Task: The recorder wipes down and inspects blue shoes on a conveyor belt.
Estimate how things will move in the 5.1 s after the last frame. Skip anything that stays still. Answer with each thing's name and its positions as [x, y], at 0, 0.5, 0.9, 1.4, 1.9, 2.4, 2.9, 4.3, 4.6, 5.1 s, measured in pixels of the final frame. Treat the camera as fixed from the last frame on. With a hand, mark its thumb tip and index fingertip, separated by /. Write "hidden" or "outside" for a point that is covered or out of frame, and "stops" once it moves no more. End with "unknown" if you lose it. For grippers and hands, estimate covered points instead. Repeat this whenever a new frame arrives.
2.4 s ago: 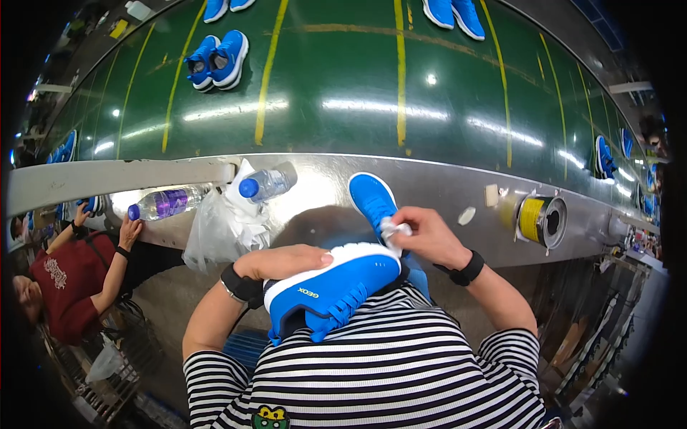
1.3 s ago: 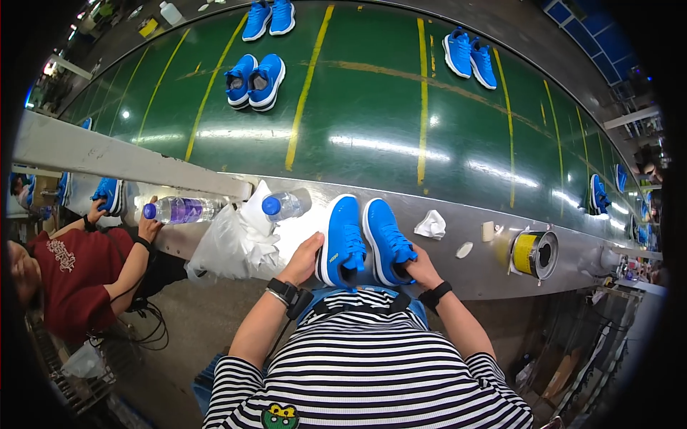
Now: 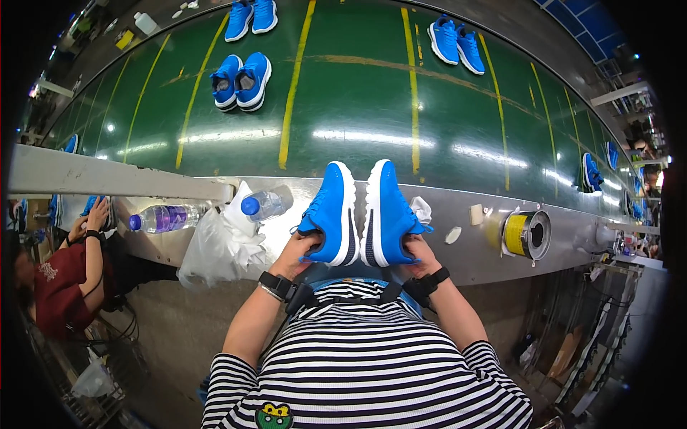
blue sneaker with white sole: [389, 214] [391, 222] [381, 232] [373, 233] [368, 224] stops
small white oval eraser: [453, 235] [453, 235] [453, 235] [453, 233] [395, 242] [395, 236] [396, 226] hidden hidden hidden
left hand: [320, 237]/[325, 228] [314, 238]/[308, 211] [358, 249]/[347, 216] [359, 238]/[350, 218] [362, 241]/[343, 220] [367, 242]/[346, 221] stops
right hand: [395, 238]/[391, 219] [389, 240]/[379, 233] [379, 255]/[373, 238] [447, 233]/[460, 232] [387, 243]/[393, 243] [384, 233]/[391, 233] [386, 226]/[392, 227] [384, 236]/[389, 236] [382, 234]/[388, 236] [377, 229]/[385, 232]

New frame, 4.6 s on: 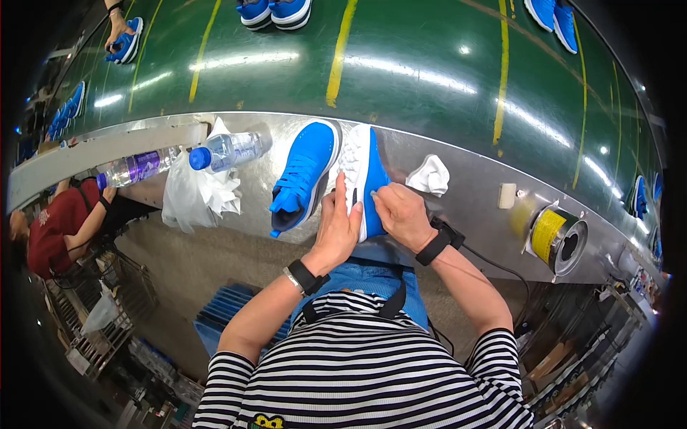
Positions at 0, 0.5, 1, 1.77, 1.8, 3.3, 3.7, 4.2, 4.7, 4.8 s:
blue sneaker with white sole: [304, 175] [304, 175] [304, 175] [304, 175] [304, 175] [304, 175] [300, 176] [307, 173] [303, 165] [322, 162]
blue sneaker with white sole: [364, 179] [364, 179] [361, 177] [361, 178] [363, 176] [362, 173] [324, 211] stops
small white oval eraser: hidden hidden [381, 184] [384, 194] [385, 189] [462, 220] stops
left hand: [358, 209]/[336, 174] [357, 207]/[335, 174] [356, 205]/[334, 173] [357, 202]/[333, 173] [358, 201]/[334, 172] [338, 202]/[351, 203] [277, 209]/[276, 195] [294, 200]/[285, 175] [304, 192]/[300, 161] [314, 195]/[308, 162]
right hand: [377, 197]/[384, 202] [371, 191]/[381, 196] [379, 185]/[387, 191] [375, 189]/[384, 194] [376, 183]/[385, 188] [377, 229]/[395, 194] outside unknown

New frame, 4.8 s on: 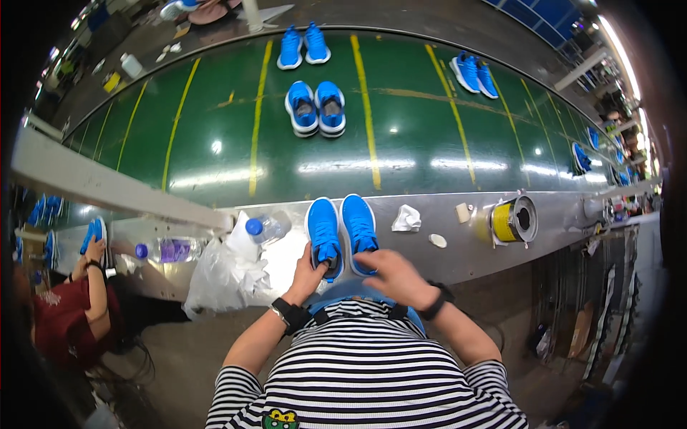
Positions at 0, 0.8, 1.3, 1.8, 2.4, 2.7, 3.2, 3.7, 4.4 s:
blue sneaker with white sole: [324, 236] [441, 123] [454, 128] stops
blue sneaker with white sole: [360, 232] [464, 120] [474, 130] stops
blue sneaker with white sole: [302, 108] [302, 108] [319, 108] [333, 211] [326, 228] [327, 243] stops
blue sneaker with white sole: [331, 108] [331, 108] [349, 111] [369, 215] [366, 226] [371, 242] [371, 246] [383, 246] [374, 236]
left hand: [322, 265]/[310, 245] [335, 167]/[332, 143] [326, 150]/[316, 137] [341, 279]/[344, 262] [315, 259]/[313, 248] [316, 275]/[320, 264] [318, 278]/[321, 269] [315, 271]/[316, 259] [319, 281]/[294, 242]
right hand: [370, 280]/[363, 261] [439, 157]/[443, 146] [427, 220]/[429, 209] [413, 228]/[409, 220] [366, 253]/[370, 234] [381, 268]/[375, 255] [381, 272]/[375, 259] [390, 265]/[387, 248] [387, 270]/[391, 237]

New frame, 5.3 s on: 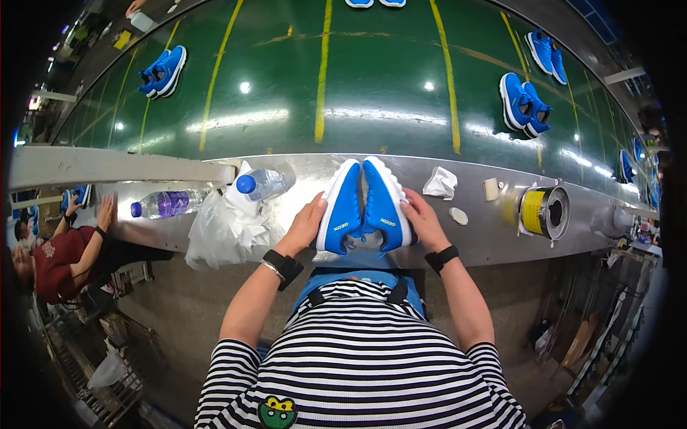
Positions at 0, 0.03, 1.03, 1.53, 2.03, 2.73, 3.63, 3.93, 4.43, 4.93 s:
blue sneaker with white sole: [340, 208] [340, 208] [336, 170] [334, 186] [331, 186] [331, 186] [326, 193] [347, 186] stops
blue sneaker with white sole: [386, 206] [387, 205] [378, 170] [366, 188] [376, 188] [379, 188] [397, 191] stops
crumpled white cloth: [440, 183] [440, 183] [440, 183] [440, 183] [440, 183] [440, 183] [434, 178] [438, 200] [516, 215] [560, 215]
left hand: [324, 200]/[323, 194] [323, 198]/[324, 192] [320, 166]/[346, 167] [327, 197]/[321, 185] [319, 212]/[323, 200] [318, 212]/[324, 203] [307, 214]/[310, 215] [337, 206]/[335, 180] [467, 217]/[477, 205] [507, 237]/[523, 222]
right hand: [403, 205]/[401, 191] [405, 203]/[402, 191] [405, 163]/[380, 161] [379, 200]/[384, 188] [394, 206]/[390, 195] [397, 208]/[391, 198] [427, 191]/[428, 189] [434, 200]/[436, 199] [481, 208]/[476, 201] [524, 216]/[524, 207]

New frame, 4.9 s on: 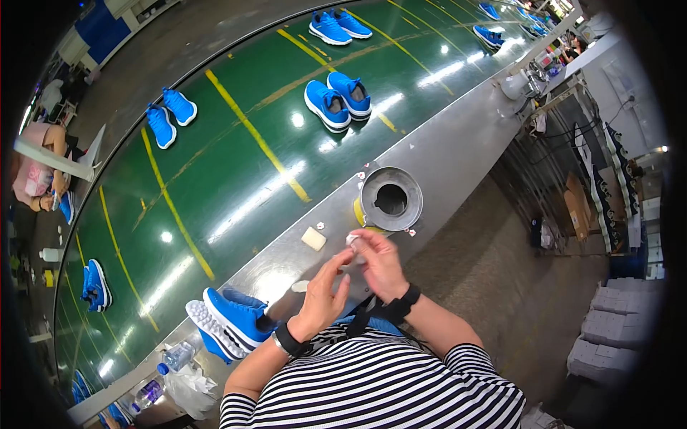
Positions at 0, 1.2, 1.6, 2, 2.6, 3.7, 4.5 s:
blue sneaker with white sole: [213, 331] [213, 331] [229, 316] [242, 339] [243, 343] [248, 341] [234, 328]
crumpled white cloth: [353, 242] [416, 198] [261, 339] [251, 349] [256, 350] [261, 352] [264, 327]
left hand: [348, 280]/[351, 255] [247, 344]/[239, 336] [228, 328]/[216, 323] [246, 347]/[240, 343] [247, 348]/[228, 335] [257, 348]/[227, 329] [240, 337]/[210, 320]
right hand: [359, 239]/[354, 230] [418, 194]/[417, 188] [267, 326]/[263, 321] [254, 340]/[256, 334] [263, 350]/[267, 342] [269, 349]/[272, 345] [270, 322]/[272, 317]

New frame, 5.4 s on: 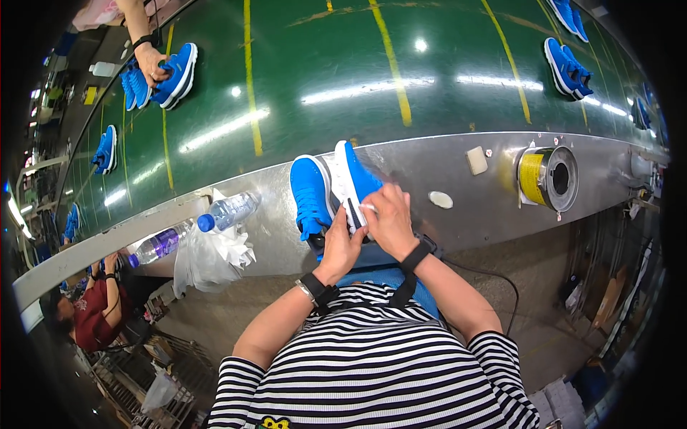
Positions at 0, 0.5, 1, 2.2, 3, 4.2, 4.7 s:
blue sneaker with white sole: [359, 186] [381, 195] [356, 195] [364, 191] stops
crumpled white cloth: [368, 208] [400, 202] [405, 203] [370, 141] [391, 169] [380, 168] [382, 169]
left hand: [364, 229]/[351, 204] [375, 232]/[360, 198] [364, 231]/[346, 197] [373, 215]/[356, 184] [390, 219]/[371, 183] stops
right hand: [367, 208]/[368, 206] [396, 183]/[395, 182] [426, 184]/[421, 179] [367, 142]/[370, 139] [378, 160]/[386, 157] [367, 161]/[373, 160] [368, 159]/[375, 159]

